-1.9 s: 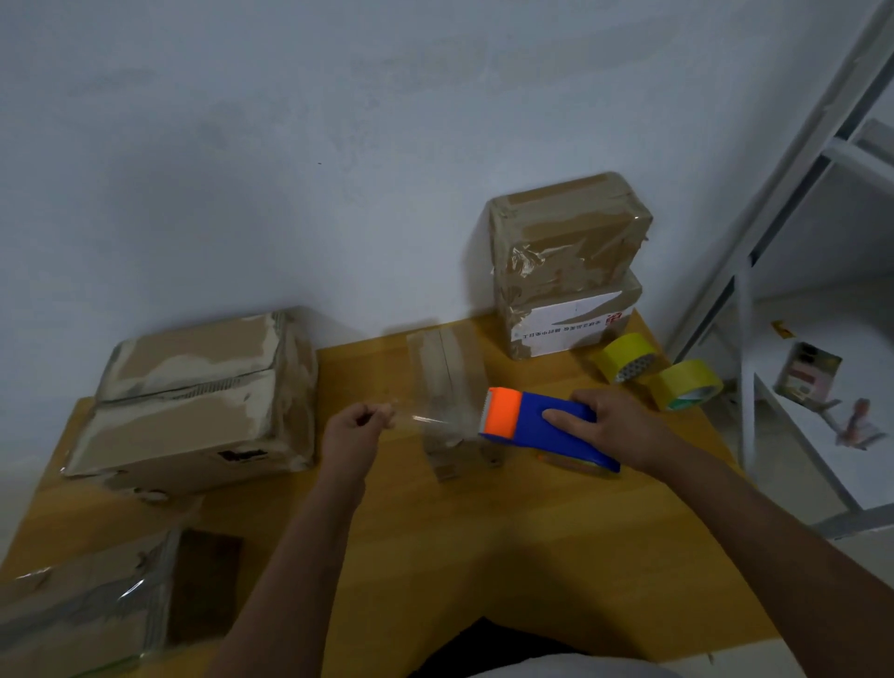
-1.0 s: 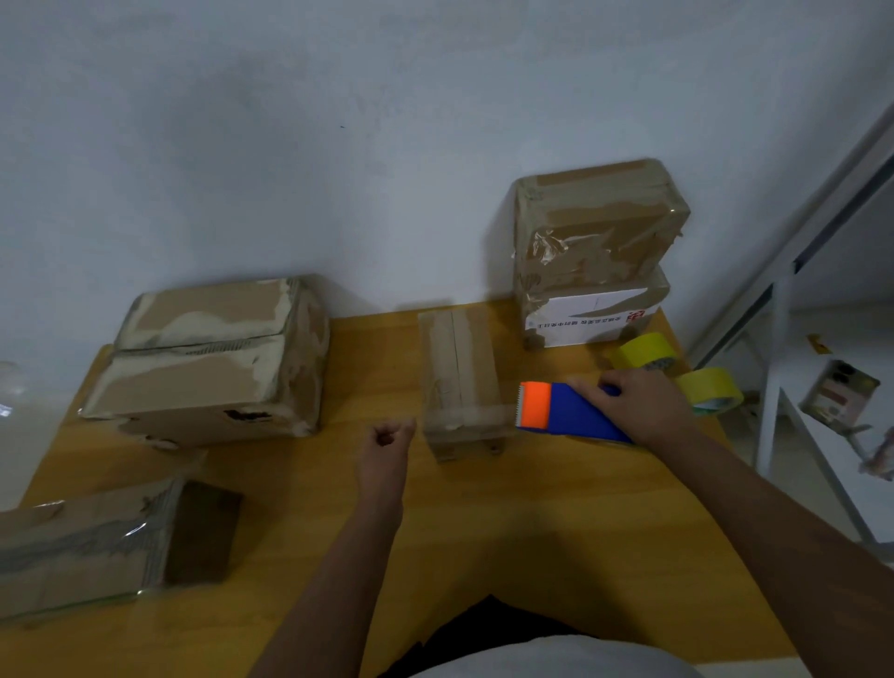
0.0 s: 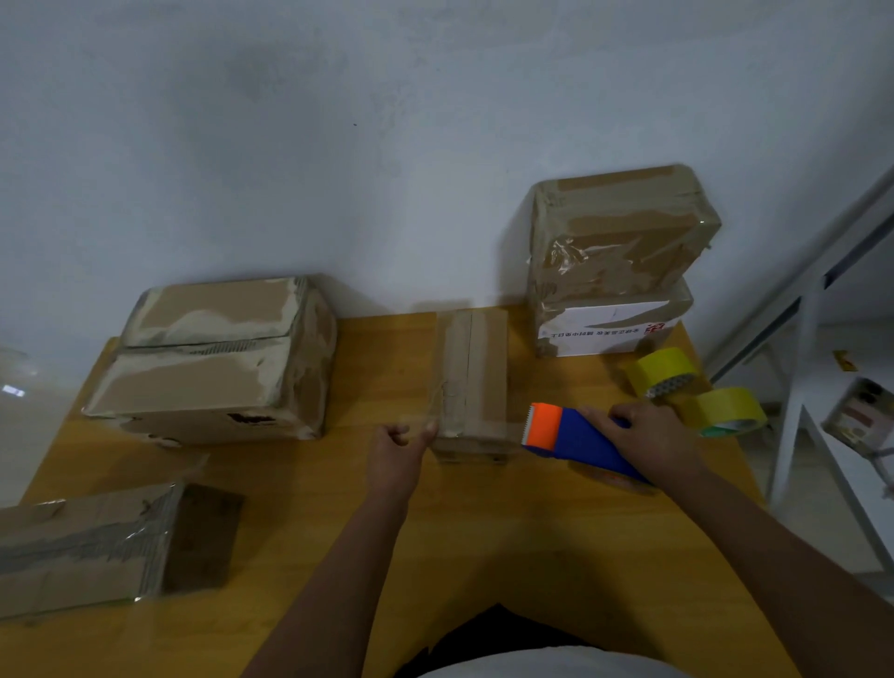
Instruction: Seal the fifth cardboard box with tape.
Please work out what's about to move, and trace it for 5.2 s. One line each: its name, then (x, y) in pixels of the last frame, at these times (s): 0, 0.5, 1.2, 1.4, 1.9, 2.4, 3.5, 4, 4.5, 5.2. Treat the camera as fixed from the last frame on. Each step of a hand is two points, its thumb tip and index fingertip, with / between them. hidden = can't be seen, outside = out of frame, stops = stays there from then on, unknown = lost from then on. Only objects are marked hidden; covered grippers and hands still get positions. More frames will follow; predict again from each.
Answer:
blue and orange tape dispenser: (584, 440) (584, 444) (585, 450) (591, 448) (595, 460) (598, 450) (596, 446) (623, 440) (601, 460) (601, 460)
left hand: (431, 420)/(408, 430) (437, 419)/(413, 427) (510, 403)/(503, 365) (513, 401)/(507, 364) (517, 404)/(510, 363) (517, 404)/(510, 364) (523, 420)/(511, 365) (521, 421)/(510, 367) (514, 412)/(510, 369) (515, 409)/(512, 368)
right hand: (583, 405)/(610, 441) (586, 411)/(613, 449) (588, 419)/(616, 457) (594, 418)/(613, 445) (605, 433)/(610, 439) (598, 437)/(617, 440) (592, 430)/(618, 431) (620, 429)/(653, 443) (564, 450)/(565, 441) (549, 429)/(546, 439)

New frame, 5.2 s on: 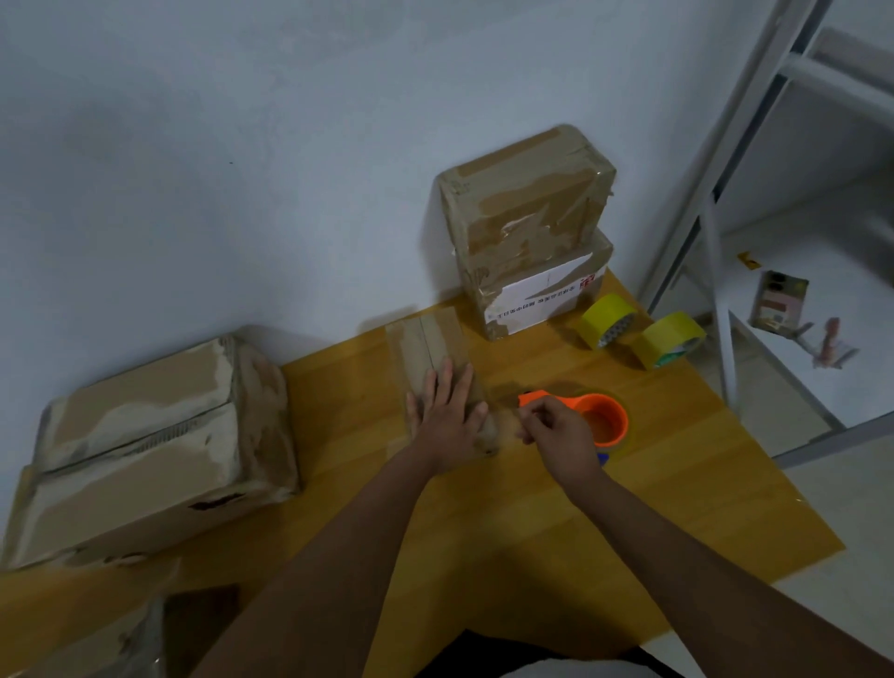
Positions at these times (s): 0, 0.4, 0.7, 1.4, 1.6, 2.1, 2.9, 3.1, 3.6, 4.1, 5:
small narrow cardboard box: (439, 383) (437, 397) (439, 397) (437, 393) (437, 393) (435, 388) (435, 391) (437, 396) stops
left hand: (484, 402)/(469, 364) (472, 444)/(465, 395) (473, 463)/(463, 406) (497, 450)/(468, 394) (498, 449)/(469, 393) (492, 445)/(468, 390) (493, 456)/(470, 397) (488, 420)/(474, 388) (377, 466)/(394, 470) (404, 474)/(402, 478) (415, 465)/(422, 473)
right hand: (523, 411)/(522, 422) (524, 425)/(522, 433) (525, 426)/(523, 433) (525, 418)/(526, 432) (517, 410)/(518, 423) (491, 412)/(498, 423) (511, 477)/(493, 418) (519, 449)/(505, 418) (428, 461)/(428, 435) (414, 471)/(425, 437) (409, 470)/(431, 444)

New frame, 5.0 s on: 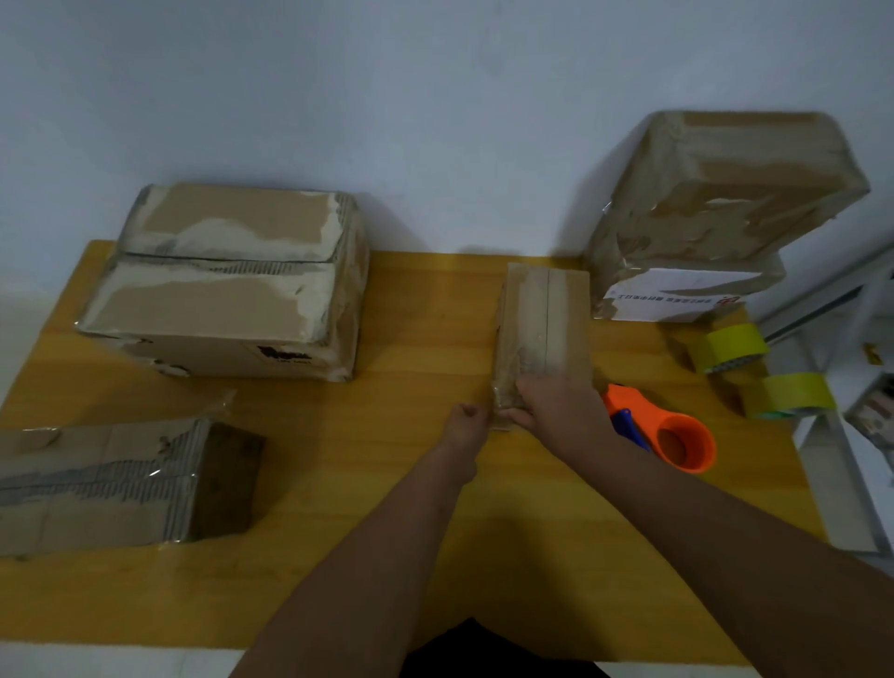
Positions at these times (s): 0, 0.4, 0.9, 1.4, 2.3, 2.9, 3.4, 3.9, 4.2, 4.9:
small narrow cardboard box: (545, 344) (549, 343) (549, 344) (536, 351) (523, 379) (539, 374) (542, 367) (557, 352) (552, 354) (566, 360)
blue and orange tape dispenser: (659, 431) (659, 431) (659, 431) (659, 431) (659, 431) (659, 431) (659, 431) (660, 431) (666, 433) (699, 445)
left hand: (487, 402)/(488, 412) (493, 406)/(501, 376) (509, 385)/(500, 392) (500, 367)/(477, 339) (457, 395)/(455, 334) (522, 391)/(498, 335) (536, 442)/(534, 365) (544, 427)/(543, 351) (541, 427)/(540, 352) (575, 400)/(570, 358)
right hand: (495, 405)/(521, 390) (500, 401)/(517, 387) (500, 400)/(519, 388) (566, 375)/(568, 363) (586, 396)/(602, 365) (577, 452)/(594, 405) (608, 457)/(611, 426) (650, 457)/(673, 421) (673, 456)/(682, 418) (737, 424)/(728, 453)

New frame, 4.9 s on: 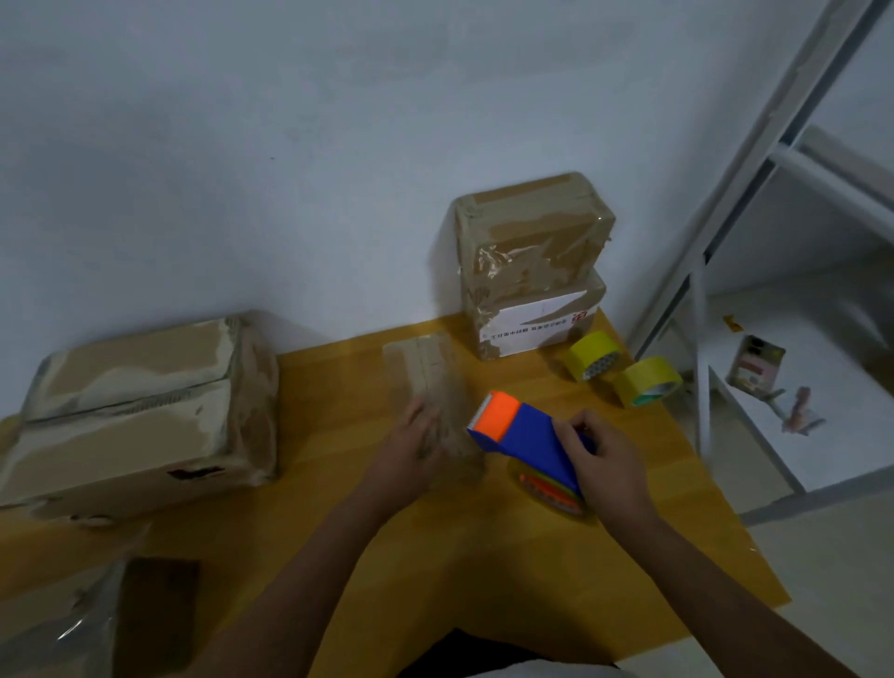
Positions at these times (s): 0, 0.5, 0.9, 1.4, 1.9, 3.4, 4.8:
blue and orange tape dispenser: (534, 446) (514, 456) (513, 454) (510, 430) (552, 439) (547, 432) (542, 442)
left hand: (447, 439)/(440, 404) (452, 436)/(465, 441) (446, 427)/(456, 439) (434, 403)/(447, 411) (360, 409)/(371, 416) (405, 455)/(392, 462) (389, 454)/(369, 417)
right hand: (555, 420)/(560, 446) (529, 417)/(535, 441) (515, 425)/(536, 452) (512, 407)/(531, 418) (546, 417)/(562, 425) (539, 399)/(555, 416) (540, 408)/(560, 437)

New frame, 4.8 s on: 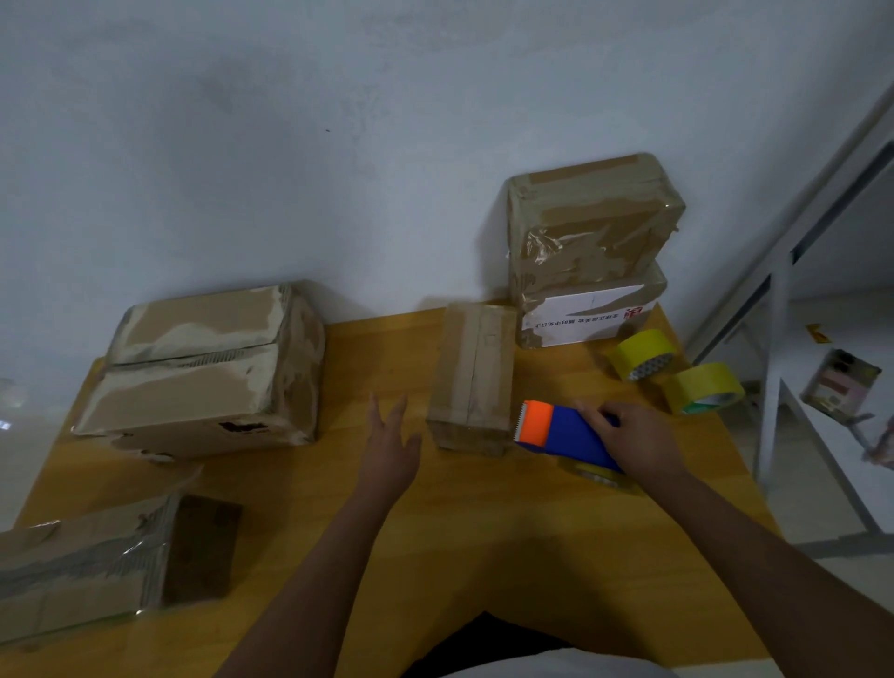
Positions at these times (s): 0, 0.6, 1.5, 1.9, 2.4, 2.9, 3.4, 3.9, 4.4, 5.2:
small narrow cardboard box: (472, 377) (473, 380) (478, 368) (488, 367) (486, 364) (479, 361) (475, 362) (467, 376) stops
blue and orange tape dispenser: (576, 439) (577, 441) (586, 442) (612, 449) (591, 435) (622, 418) (602, 449) (607, 454) stops
left hand: (420, 430)/(404, 392) (446, 451)/(485, 412) (510, 398)/(511, 363) (518, 396)/(519, 366) (524, 423)/(527, 401) (520, 423)/(527, 402) (521, 422)/(523, 400) (489, 389)/(501, 374) (498, 413)/(504, 378) (504, 440)/(501, 385)
right hand: (578, 404)/(596, 436) (583, 408)/(602, 443) (588, 420)/(610, 442) (613, 429)/(639, 447) (590, 414)/(620, 430) (626, 401)/(654, 423) (584, 471)/(612, 461) (538, 418)/(526, 438) (541, 425)/(543, 439) (535, 419)/(536, 429)

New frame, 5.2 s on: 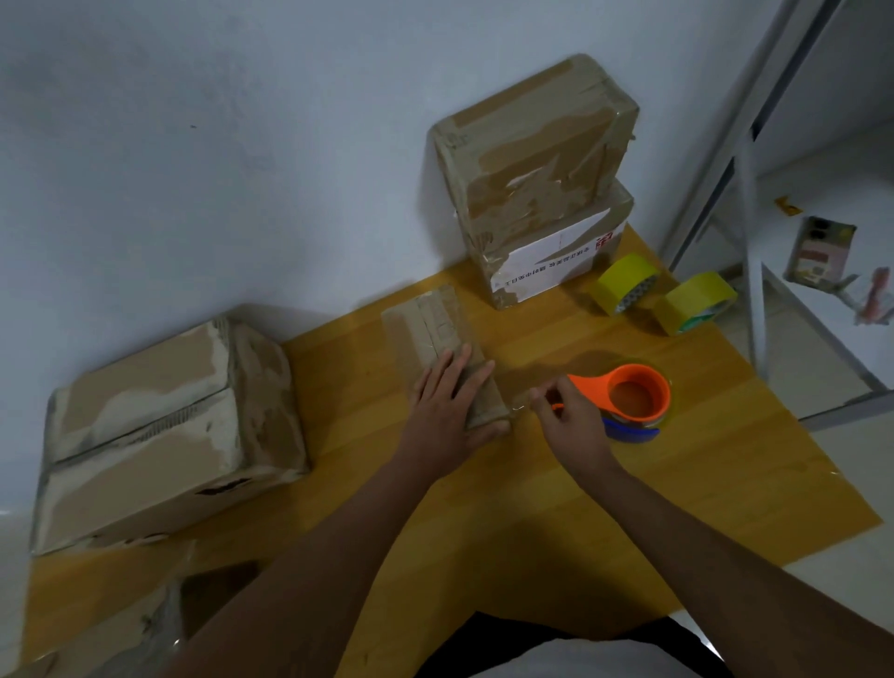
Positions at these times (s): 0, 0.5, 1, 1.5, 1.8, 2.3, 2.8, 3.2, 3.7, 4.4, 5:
small narrow cardboard box: (444, 365) (445, 360) (444, 363) (444, 363) (444, 364) (440, 374) (441, 375) (432, 377) (429, 375) (447, 367) (440, 365)
left hand: (506, 423)/(486, 363) (505, 418)/(486, 362) (501, 418)/(483, 363) (500, 422)/(483, 366) (497, 425)/(482, 363) (464, 352)/(486, 361) (391, 449)/(408, 447) (400, 448)/(407, 451) (396, 428)/(409, 440) (416, 417)/(415, 405) (421, 449)/(415, 414)
right hand: (532, 391)/(536, 400) (509, 385)/(516, 392) (493, 404)/(497, 383) (508, 425)/(500, 379) (503, 416)/(496, 381) (487, 425)/(483, 422) (435, 441)/(455, 402) (422, 448)/(450, 403) (426, 445)/(447, 404) (444, 430)/(446, 390) (443, 429)/(444, 388)

